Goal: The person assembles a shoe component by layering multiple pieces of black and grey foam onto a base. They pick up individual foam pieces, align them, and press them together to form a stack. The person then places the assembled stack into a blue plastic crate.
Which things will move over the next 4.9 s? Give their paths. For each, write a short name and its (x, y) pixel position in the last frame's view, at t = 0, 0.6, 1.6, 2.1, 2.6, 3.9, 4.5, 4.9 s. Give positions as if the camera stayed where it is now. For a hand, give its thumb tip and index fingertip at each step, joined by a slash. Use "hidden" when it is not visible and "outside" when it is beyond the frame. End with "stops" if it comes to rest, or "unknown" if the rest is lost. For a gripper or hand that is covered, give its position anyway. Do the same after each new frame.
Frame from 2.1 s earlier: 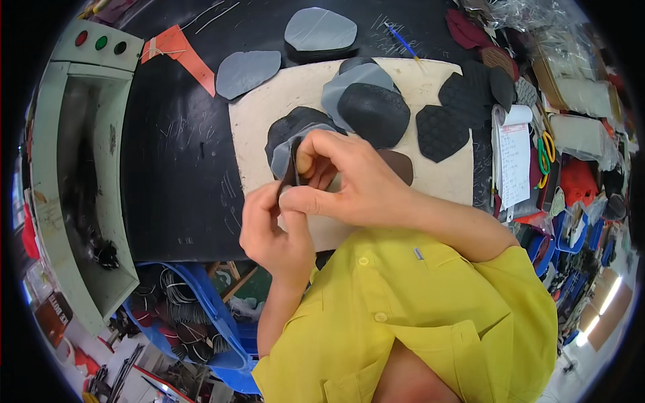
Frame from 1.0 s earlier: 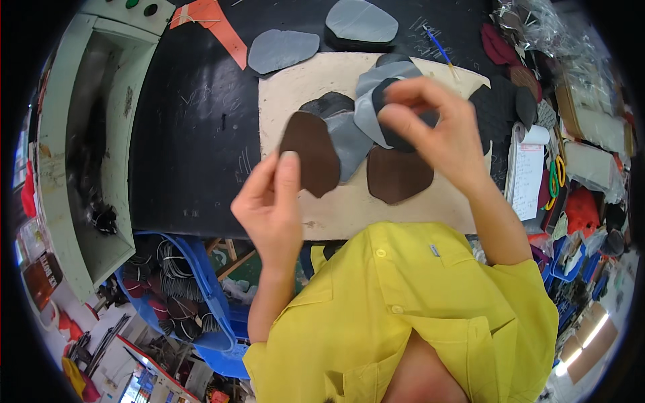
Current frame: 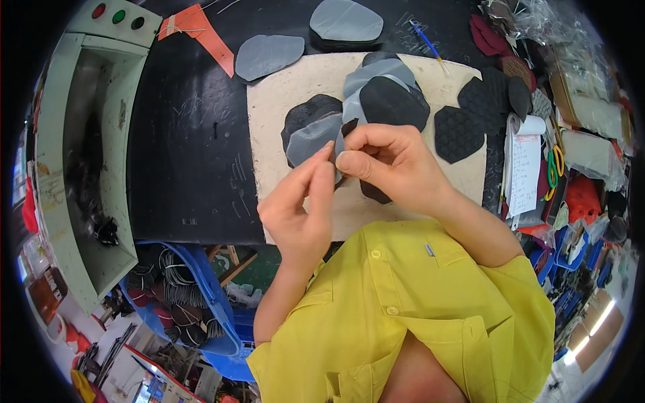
loose pile of grey and black foam pieces: (385, 96) (385, 96) (387, 103) (410, 104) (385, 107) (379, 84) (392, 81) (392, 81)
brown foam piece with grey backing: (345, 146) (217, 176) (397, 112) (436, 100) (393, 122) hidden hidden hidden
grey-backed foam piece: (312, 139) (312, 139) (312, 139) (312, 139) (312, 139) (312, 139) (323, 182) (328, 199)
left hand: (331, 171)/(319, 147) (178, 190)/(186, 176) (373, 102)/(355, 81) (345, 98)/(333, 86) (365, 126)/(357, 108) (312, 149)/(293, 122) (319, 179)/(317, 157) (304, 175)/(312, 148)
right hand: (342, 164)/(340, 166) (444, 120)/(444, 116) (395, 98)/(396, 89) (437, 82)/(430, 77) (399, 108)/(407, 85) (389, 106)/(391, 75) (345, 160)/(335, 146) (365, 175)/(363, 175)

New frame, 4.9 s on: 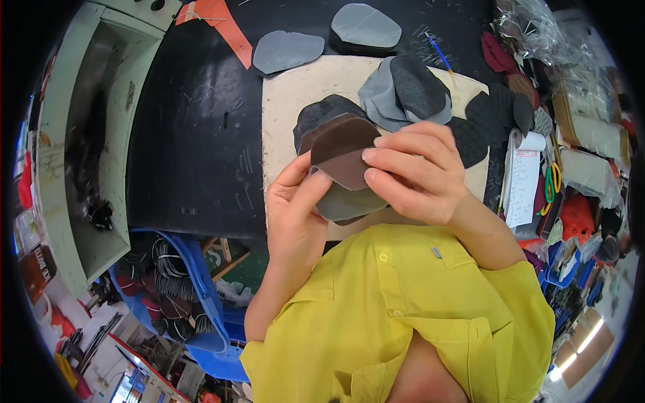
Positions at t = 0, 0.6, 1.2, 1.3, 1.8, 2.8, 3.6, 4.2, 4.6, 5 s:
grey-backed foam piece: (348, 191) (346, 140) (351, 128) (348, 130) (333, 149) (293, 178) (214, 175) (214, 175) (214, 175) hidden
grey and black foam piece: hidden hidden hidden hidden hidden hidden (305, 129) (295, 147) (288, 161) (233, 173)
black foam piece: hidden hidden hidden hidden hidden hidden (310, 134) (312, 141) (351, 214) (327, 140)
left hand: (320, 168)/(328, 143) (321, 147)/(316, 126) (334, 156)/(333, 119) (335, 155)/(327, 121) (329, 169)/(326, 140) (271, 159)/(267, 146) (311, 168)/(311, 139) (272, 163)/(307, 150) (251, 159)/(272, 152) (219, 167)/(217, 158)
right hand: (378, 174)/(378, 173) (398, 115)/(393, 96) (363, 145)/(360, 141) (360, 146)/(358, 146) (350, 156)/(348, 157) (303, 144)/(299, 125) (319, 171)/(309, 137) (317, 164)/(317, 145) (362, 144)/(344, 133) (340, 113)/(347, 98)

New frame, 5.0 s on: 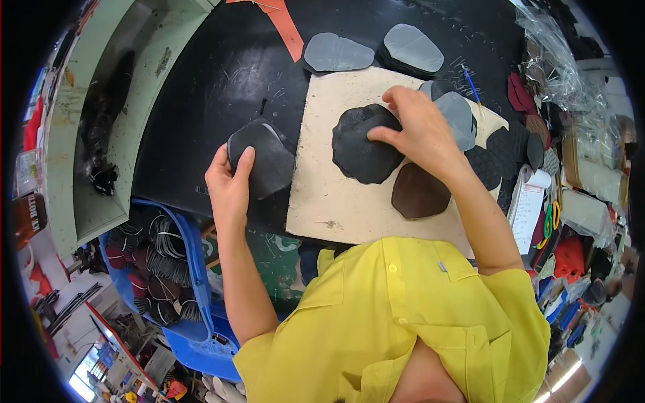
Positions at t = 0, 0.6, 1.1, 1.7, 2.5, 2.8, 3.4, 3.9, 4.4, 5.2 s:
brown foam piece with grey backing: (420, 191) (420, 191) (416, 199) (403, 178) (317, 158) (302, 161) (337, 154) (333, 142) (258, 180) (368, 157)
black foam piece: (367, 144) (370, 131) (370, 131) (370, 131) (370, 131) hidden hidden hidden hidden hidden
left hand: (251, 150)/(249, 141) (352, 147)/(332, 108) (388, 165)/(385, 142) (394, 175)/(388, 137) (270, 156)/(294, 147) (272, 168)/(273, 148) (324, 182)/(318, 152) (319, 171)/(319, 161) (214, 169)/(221, 156) (423, 122)/(415, 86)
right hand: (379, 123)/(388, 110) (409, 127)/(420, 109) (433, 204)/(436, 199) (411, 170)/(414, 150) (389, 175)/(391, 159) (349, 145)/(346, 133) (346, 174)/(342, 181) (343, 160)/(352, 152) (390, 121)/(384, 114) (441, 122)/(456, 84)

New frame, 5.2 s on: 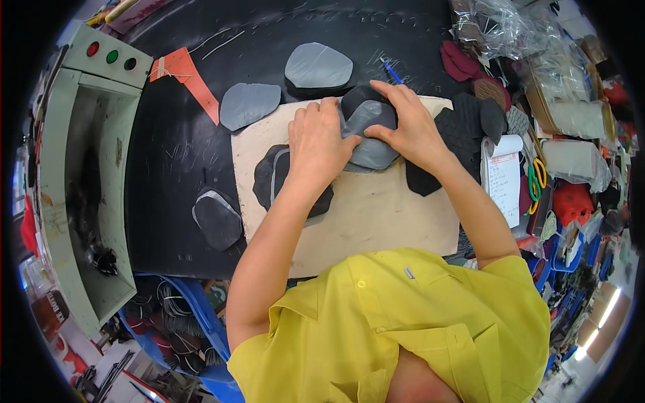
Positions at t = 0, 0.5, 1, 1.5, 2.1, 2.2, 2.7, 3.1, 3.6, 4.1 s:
small stack of grey foam pieces: (249, 105) (249, 105) (254, 100) (185, 138) (184, 152) stops
loose pile of grey and black foam pieces: (369, 129) (378, 130) (296, 187) (292, 195) (293, 185) stops
grey and black foam piece: (218, 220) (218, 220) (218, 220) (218, 220) (222, 223) (218, 224) (292, 195) (291, 203) (215, 252) (245, 267)
black foam piece: hidden hidden hidden hidden hidden hidden hidden (310, 201) (301, 226) hidden
left hand: (353, 138)/(333, 104) (364, 132)/(362, 100) (233, 115)/(209, 109) (184, 158)/(163, 155) (221, 219)/(200, 209) (220, 219)/(205, 212) (287, 192)/(280, 175) (279, 198)/(273, 184) (193, 253)/(194, 238) (213, 257)/(220, 241)
right hand: (371, 131)/(375, 85) (377, 127)/(383, 76) (320, 172)/(307, 146) (308, 178)/(298, 144) (306, 168)/(298, 130) (310, 173)/(300, 137) (321, 156)/(316, 132) (299, 181)/(296, 168) (274, 210)/(273, 200) (234, 247)/(221, 244)

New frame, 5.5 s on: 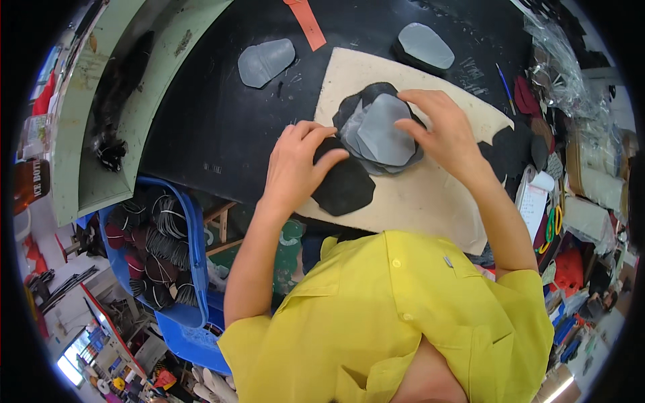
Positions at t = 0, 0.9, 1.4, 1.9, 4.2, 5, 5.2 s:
black foam piece: (343, 181) (283, 172) (263, 150) (248, 158) stops
black foam piece with film backing: (387, 129) (387, 129) (387, 129) (387, 129) (379, 129) (388, 146) (360, 177)
left hand: (342, 156)/(333, 136) (266, 155)/(275, 149) (257, 143)/(252, 132) (154, 263)/(143, 279) (97, 373)/(105, 390) (171, 221)/(155, 218) (339, 161)/(340, 135)
right hand: (406, 128)/(406, 100) (312, 177)/(309, 163) (280, 137)/(277, 121) (433, 110)/(433, 91) (400, 121)/(402, 100) (391, 126)/(385, 105) (358, 158)/(350, 123)

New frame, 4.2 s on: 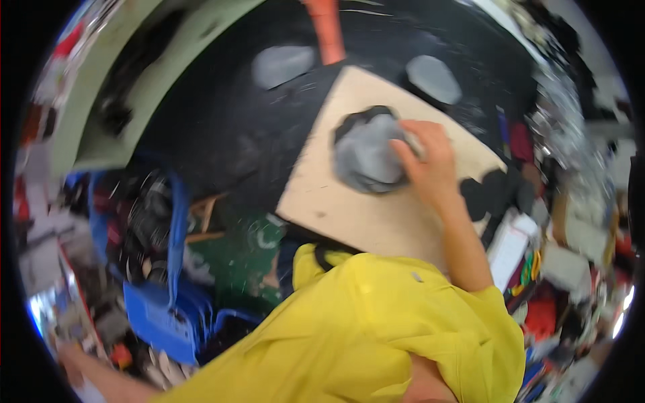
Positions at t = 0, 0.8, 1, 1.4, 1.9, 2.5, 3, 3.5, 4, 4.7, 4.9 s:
black foam piece with film backing: (378, 149) (383, 166) (350, 189) (354, 175) (338, 168) (396, 144) (415, 159) (253, 143) stops
grey-backed foam piece: hidden hidden hidden hidden hidden hidden hidden (374, 153) (376, 170) (380, 159) (378, 153)
right hand: (399, 145)/(405, 126) (390, 147)/(389, 127) (353, 170)/(353, 136) (366, 169)/(367, 161) (383, 210)/(390, 200) (413, 154)/(424, 130) (400, 162)/(415, 119) (383, 152)/(392, 119) (392, 147)/(390, 138) (381, 164)/(384, 157) (380, 171)/(381, 168)

